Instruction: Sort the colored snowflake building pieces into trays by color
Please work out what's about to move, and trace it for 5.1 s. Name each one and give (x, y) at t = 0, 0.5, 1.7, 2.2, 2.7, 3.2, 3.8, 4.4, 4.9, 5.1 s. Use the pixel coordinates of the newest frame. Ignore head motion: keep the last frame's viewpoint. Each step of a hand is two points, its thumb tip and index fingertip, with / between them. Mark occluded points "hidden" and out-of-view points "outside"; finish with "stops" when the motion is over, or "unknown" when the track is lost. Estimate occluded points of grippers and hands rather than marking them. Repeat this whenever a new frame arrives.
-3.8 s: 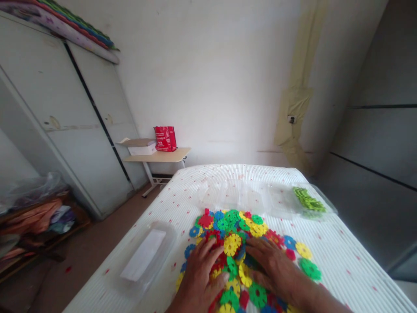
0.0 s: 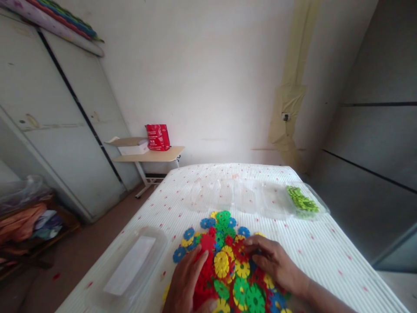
pile of colorful snowflake pieces: (229, 265) (233, 261) (234, 285) (237, 277) stops
red snowflake piece: (207, 243) (207, 244) (207, 244) (207, 244) (204, 240) (208, 238) (208, 234) (212, 235) (205, 226) (198, 196)
left hand: (210, 298)/(204, 254) (198, 285)/(195, 253) (195, 281)/(199, 266) (192, 276)/(199, 270) (195, 241)/(202, 234) (205, 241)/(203, 232) (212, 242)/(204, 228) (218, 244)/(205, 229) (206, 232)/(198, 212) (198, 203)/(194, 186)
right hand: (254, 255)/(246, 247) (265, 233)/(262, 234) stops

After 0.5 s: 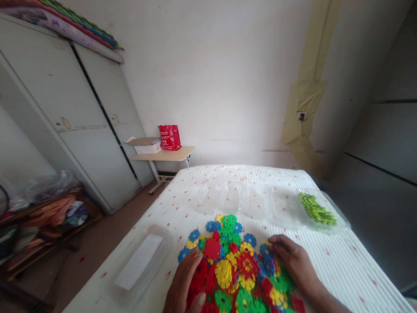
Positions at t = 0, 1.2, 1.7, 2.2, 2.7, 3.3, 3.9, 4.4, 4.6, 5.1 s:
pile of colorful snowflake pieces: (238, 270) (238, 296) (242, 288) stops
red snowflake piece: (212, 249) (212, 249) (212, 249) (209, 245) (214, 242) (214, 238) (218, 239) (210, 231) (204, 200) (211, 200)
left hand: (201, 291)/(200, 258) (198, 286)/(203, 271) (195, 281)/(203, 275) (200, 245)/(207, 239) (210, 246)/(208, 236) (217, 248)/(209, 232) (224, 250)/(211, 233) (211, 237)/(204, 216) (204, 206)/(201, 189) (210, 203)/(207, 197)

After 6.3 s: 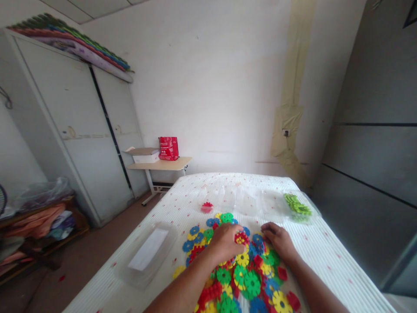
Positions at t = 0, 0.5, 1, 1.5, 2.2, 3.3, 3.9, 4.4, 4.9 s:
red snowflake piece: (241, 239) (228, 251) (230, 247) (220, 223) (219, 236) (219, 240) (203, 202) (209, 203) (207, 204)
left hand: (243, 249)/(244, 231) (225, 264)/(232, 234) (229, 260)/(237, 230) (221, 230)/(221, 211) (218, 247)/(217, 221) (218, 250)/(216, 226) (203, 207)/(199, 196) (210, 203)/(204, 199) (205, 248)/(204, 230)

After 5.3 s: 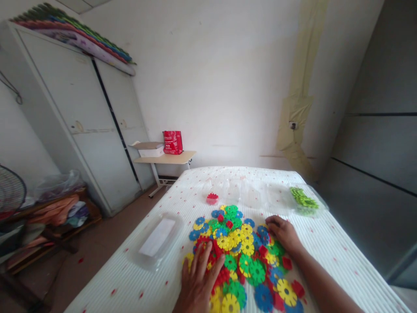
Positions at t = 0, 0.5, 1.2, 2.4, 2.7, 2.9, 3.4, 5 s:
pile of colorful snowflake pieces: (241, 258) (244, 253) (239, 242) (245, 242) stops
small red cube piece: hidden hidden (279, 229) (279, 229) (279, 229) (274, 229) (262, 228) (223, 232)
left hand: (222, 311)/(220, 257) (236, 259)/(230, 227) (213, 288)/(213, 245) (218, 242)/(219, 225) (218, 240)/(220, 225) (218, 241)/(220, 224) (231, 247)/(237, 229) (223, 236)/(220, 228)
right hand: (270, 225)/(266, 225) (270, 224)/(267, 223) (256, 301)/(239, 294) (292, 244)/(287, 237) (291, 235)/(281, 221) (285, 233)/(277, 228) (261, 233)/(265, 231) unknown

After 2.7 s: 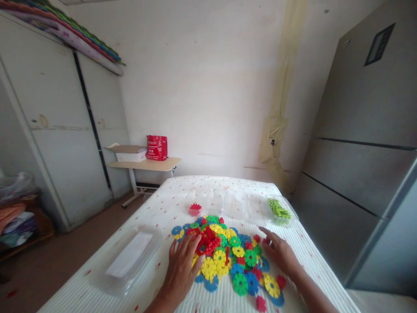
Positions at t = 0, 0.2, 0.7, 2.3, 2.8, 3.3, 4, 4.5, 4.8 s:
small red cube piece: (257, 238) (252, 239) (242, 239) (204, 246) (205, 247) (206, 244) (203, 203) (204, 199) (204, 199)
small red cube piece: (261, 303) hidden hidden hidden (206, 270) (202, 233) (199, 204) (200, 200) (200, 200)
small red cube piece: (281, 282) (281, 282) (281, 282) (281, 282) (281, 282) (281, 282) (281, 282) (281, 282) (268, 264)
left hand: (198, 254)/(201, 237) (197, 255)/(201, 237) (210, 261)/(218, 242) (203, 249)/(201, 240) (209, 250)/(207, 243) (212, 244)/(212, 237) (197, 189)/(196, 188) (193, 239)/(198, 236) (192, 240)/(197, 237)
right hand: (267, 245)/(259, 231) (262, 243)/(256, 239) (241, 245)/(245, 242) unknown

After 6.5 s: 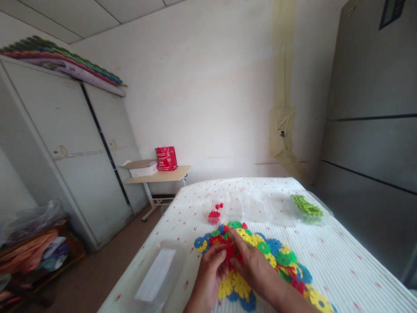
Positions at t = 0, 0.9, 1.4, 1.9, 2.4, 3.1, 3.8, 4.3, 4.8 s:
small red cube piece: (229, 250) (212, 205) stops
small red cube piece: outside outside outside (313, 284) (313, 254) hidden hidden (238, 225) (218, 208)
left hand: (228, 251)/(227, 248) (207, 197)/(204, 198) (210, 246)/(209, 244) (216, 248)/(219, 246) (215, 249)/(218, 247) (215, 248)/(218, 246) (221, 250)/(225, 247) (206, 242)/(208, 239) (205, 243)/(208, 242)
right hand: (235, 262)/(229, 229) (285, 234)/(279, 231) (298, 256)/(296, 260) (306, 299)/(293, 295) (316, 260)/(311, 258) (303, 259)/(301, 263) (282, 268)/(275, 272) (238, 230)/(237, 232) (226, 203)/(226, 198)

